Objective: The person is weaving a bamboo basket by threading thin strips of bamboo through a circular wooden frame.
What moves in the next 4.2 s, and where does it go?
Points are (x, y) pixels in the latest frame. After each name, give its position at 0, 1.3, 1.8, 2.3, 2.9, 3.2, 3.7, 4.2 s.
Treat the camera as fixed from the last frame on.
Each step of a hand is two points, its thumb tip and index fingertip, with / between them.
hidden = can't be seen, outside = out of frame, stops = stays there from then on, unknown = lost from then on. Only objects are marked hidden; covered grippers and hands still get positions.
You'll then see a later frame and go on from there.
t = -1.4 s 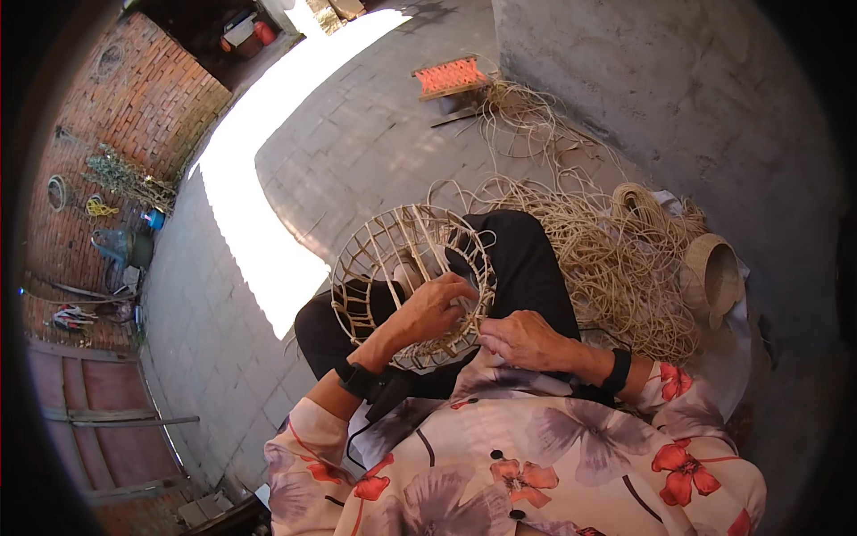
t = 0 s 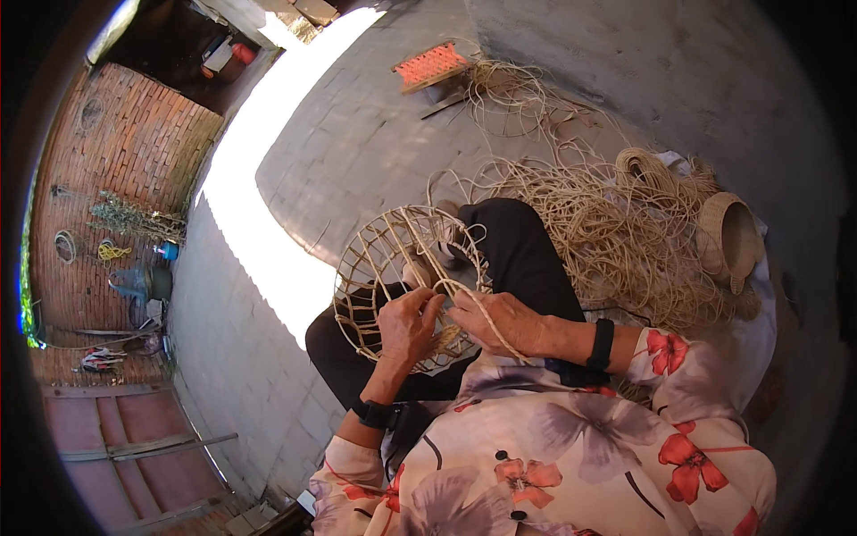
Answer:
short tan weaving strand: (469, 293) hidden (409, 314) (411, 335) (416, 338) (411, 324) (427, 338) (415, 357)
right hand: (471, 327)/(466, 320) (479, 305)/(454, 294) (467, 314)/(460, 294) (479, 291)/(471, 286) (458, 333)/(439, 328) (442, 360)/(429, 336) (446, 357)/(439, 337) (450, 350)/(439, 334)

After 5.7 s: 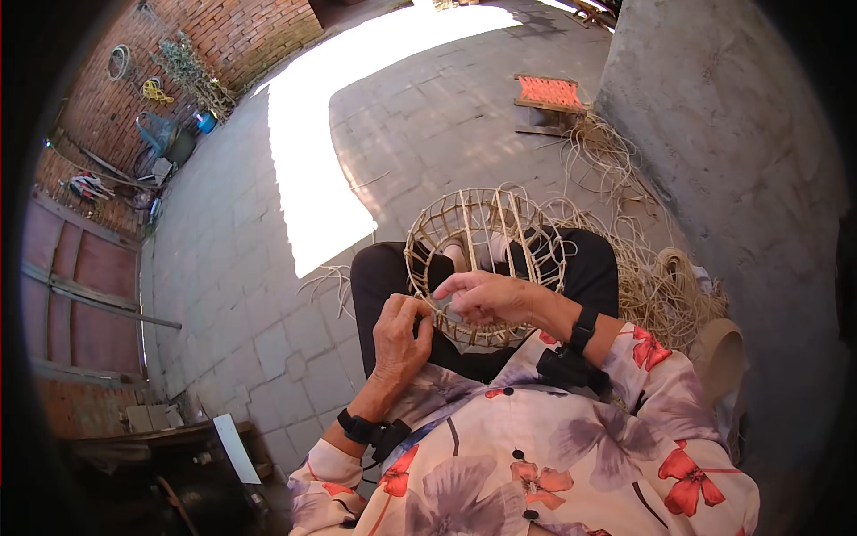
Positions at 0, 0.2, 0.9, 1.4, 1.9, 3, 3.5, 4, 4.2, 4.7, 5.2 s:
short tan weaving strand: (438, 310) (448, 307) (482, 282) (494, 304) (489, 303) hidden hidden hidden hidden hidden hidden
long tan weaving strand: hidden hidden hidden hidden hidden hidden (579, 331) (567, 282) (564, 276) (588, 323) (553, 350)
left hand: (430, 322)/(423, 312) (456, 330)/(451, 318) (479, 297)/(479, 297) (487, 310)/(484, 310) (475, 311)/(474, 314) (460, 307)/(452, 313) (470, 306)/(462, 308) (467, 300)/(465, 305) (470, 305)/(472, 307) (451, 284)/(447, 287) (438, 280)/(434, 284)
right hand: (456, 313)/(442, 303) (461, 299)/(444, 291) (499, 260)/(495, 261) (497, 293)/(514, 313) (493, 308)/(492, 305) (606, 283)/(605, 283) (583, 330)/(580, 335) (525, 337)/(526, 331) (480, 350)/(480, 343) (626, 329)/(622, 327) (638, 388)/(634, 387)

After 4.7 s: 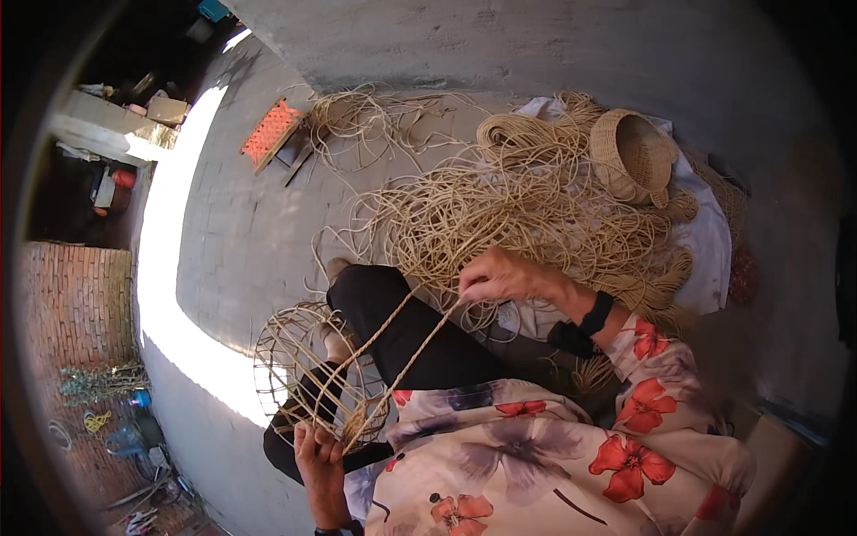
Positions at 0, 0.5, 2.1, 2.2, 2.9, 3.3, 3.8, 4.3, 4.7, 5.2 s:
long tan weaving strand: (428, 338) (448, 355) (633, 111) (637, 112) (345, 367) (343, 371) (396, 302) (392, 297) (401, 299) (400, 295)
left hand: (308, 426)/(308, 433) (301, 430)/(300, 438) (303, 427)/(302, 434) (303, 427)/(302, 434) (321, 421)/(323, 423) (306, 431)/(306, 432) (300, 417)/(304, 423) (305, 414)/(309, 420) stops
right hand: (467, 304)/(466, 300) (582, 260)/(579, 262) (707, 101)/(700, 100) (697, 107)/(691, 107) (350, 460)/(347, 449) (364, 308)/(381, 301) (521, 148)/(525, 152) (502, 133)/(518, 140) (527, 140)/(539, 142) (535, 129)/(533, 132)

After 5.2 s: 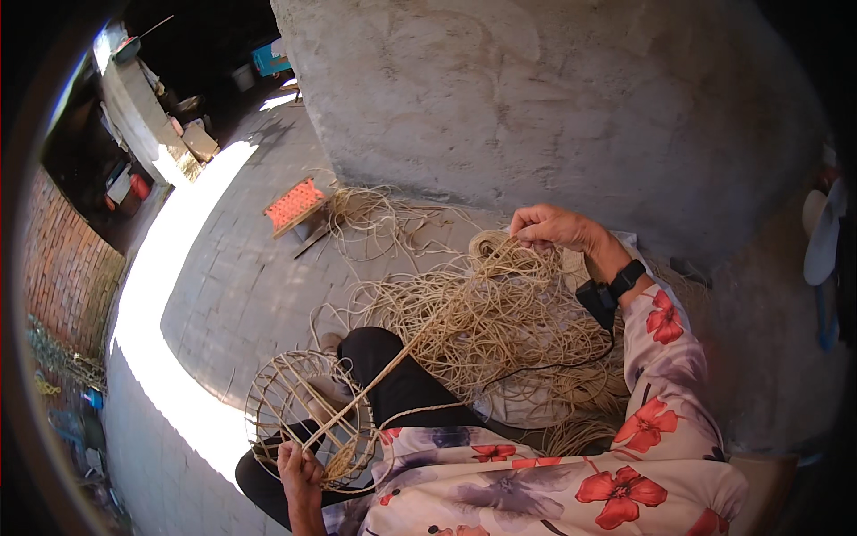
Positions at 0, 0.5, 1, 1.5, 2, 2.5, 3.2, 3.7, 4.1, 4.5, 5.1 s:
long tan weaving strand: (407, 348) (400, 354) (512, 192) (350, 390) (438, 382) (330, 397) (313, 411) (306, 438) (309, 442) (313, 443) (299, 447)
left hand: (292, 444)/(294, 448) (291, 443)/(295, 448) (290, 448)/(294, 451) (297, 448)/(302, 452) (280, 456)/(283, 461) (291, 455)/(294, 457) (303, 457)/(310, 456) (309, 457)/(317, 454) (310, 458)/(319, 457) (313, 459)/(314, 452) (307, 455)/(310, 453)
right hand: (518, 238)/(516, 241) (516, 244)/(509, 244) (538, 155)/(545, 159) (378, 440)/(376, 435) (587, 234)/(590, 232) (343, 423)/(348, 430) (319, 407)/(308, 405) (320, 442)/(314, 440) (322, 450)/(318, 449) (322, 451)/(328, 447) (296, 447)/(308, 441)

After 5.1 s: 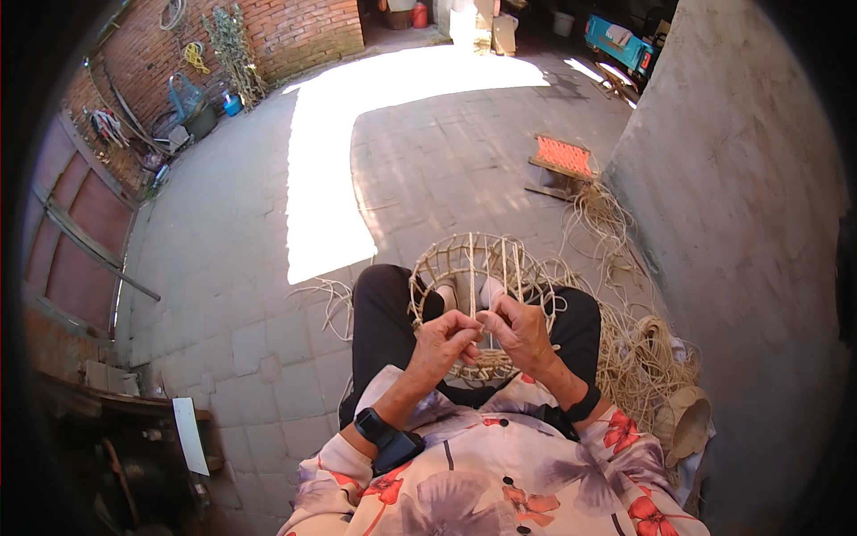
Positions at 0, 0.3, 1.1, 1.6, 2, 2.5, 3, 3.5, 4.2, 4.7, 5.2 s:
long tan weaving strand: (481, 319) (482, 316) (489, 318) (497, 336) (498, 339) (493, 346) (497, 339) (507, 341) (505, 337) (507, 334) (512, 330)
left hand: (476, 330)/(478, 332) (485, 331)/(486, 338) (482, 339)/(482, 327) (491, 342)/(482, 337) (495, 359)/(485, 352) (490, 356)/(483, 353) (496, 348)/(490, 346) (493, 338)/(492, 338) (498, 345)/(493, 340) (504, 338)/(500, 335) (500, 335)/(498, 328)
right hand: (485, 318)/(496, 323) (483, 316)/(500, 325) (492, 316)/(498, 323) (509, 335)/(528, 332) (513, 330)/(518, 335) (506, 347)/(504, 352) (508, 344)/(511, 342) (519, 344)/(525, 341) (515, 335)/(515, 337) (513, 336)/(521, 333) (524, 331)/(527, 339)

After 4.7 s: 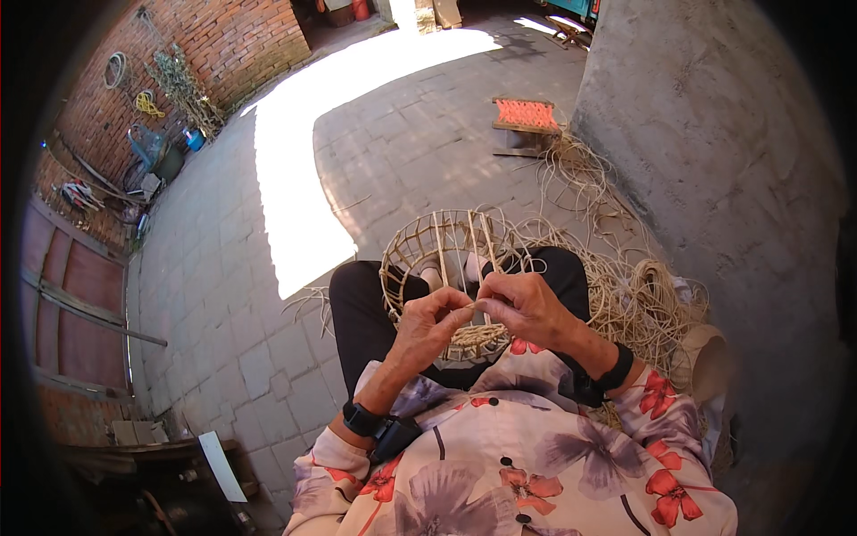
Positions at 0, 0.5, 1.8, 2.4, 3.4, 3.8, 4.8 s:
long tan weaving strand: (475, 306) (480, 300) (476, 298) (472, 309) (440, 239) (438, 218) (426, 200)
left hand: (473, 310)/(470, 307) (468, 308)/(464, 301) (468, 307)/(464, 309) (460, 310)/(460, 314) (439, 260)/(437, 265) (437, 241)/(435, 250) (422, 223)/(421, 225)
right hand: (480, 307)/(489, 302) (492, 299)/(498, 307) (486, 301)/(485, 294) (479, 308)/(479, 304) (447, 209)/(435, 226) (437, 198)/(436, 209) (420, 212)/(428, 215)

